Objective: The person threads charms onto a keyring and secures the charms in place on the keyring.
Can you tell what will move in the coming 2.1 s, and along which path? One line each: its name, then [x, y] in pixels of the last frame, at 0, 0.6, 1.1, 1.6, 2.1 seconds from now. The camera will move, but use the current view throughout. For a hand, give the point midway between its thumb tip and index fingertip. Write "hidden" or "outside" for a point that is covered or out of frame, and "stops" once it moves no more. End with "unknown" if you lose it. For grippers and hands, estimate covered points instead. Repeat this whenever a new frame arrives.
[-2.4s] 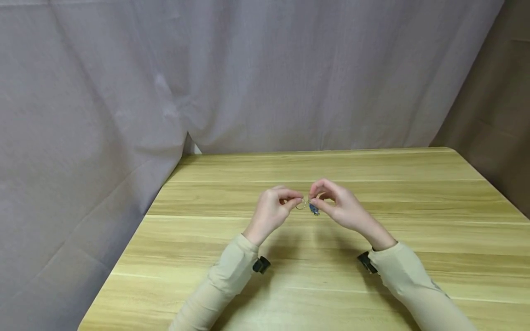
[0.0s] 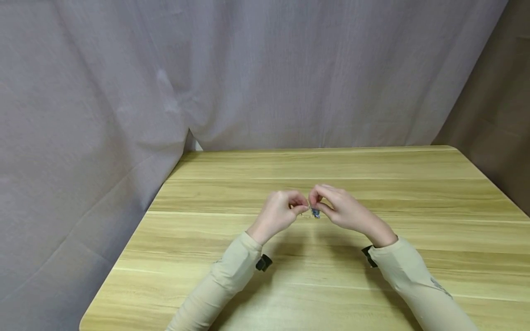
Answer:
left hand: [316, 207] [317, 208] [317, 208] [316, 203] [315, 195]

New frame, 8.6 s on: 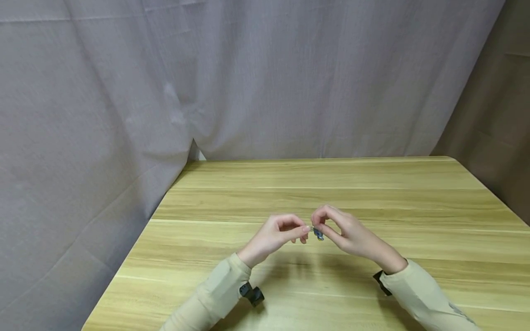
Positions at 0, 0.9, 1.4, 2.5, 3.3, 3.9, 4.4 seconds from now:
metal keyring: [309, 229] [307, 228] [303, 230] [304, 227] [303, 225] [300, 225] [302, 220]
blue charm: [319, 234] [317, 231] [316, 234] [319, 231] [317, 234] [326, 221] [321, 216]
left hand: [317, 229] [315, 227] [314, 230] [314, 222] [308, 222] [307, 223] [307, 218]
right hand: [324, 226] [321, 224] [319, 226] [322, 225] [321, 221] [325, 218] [329, 212]

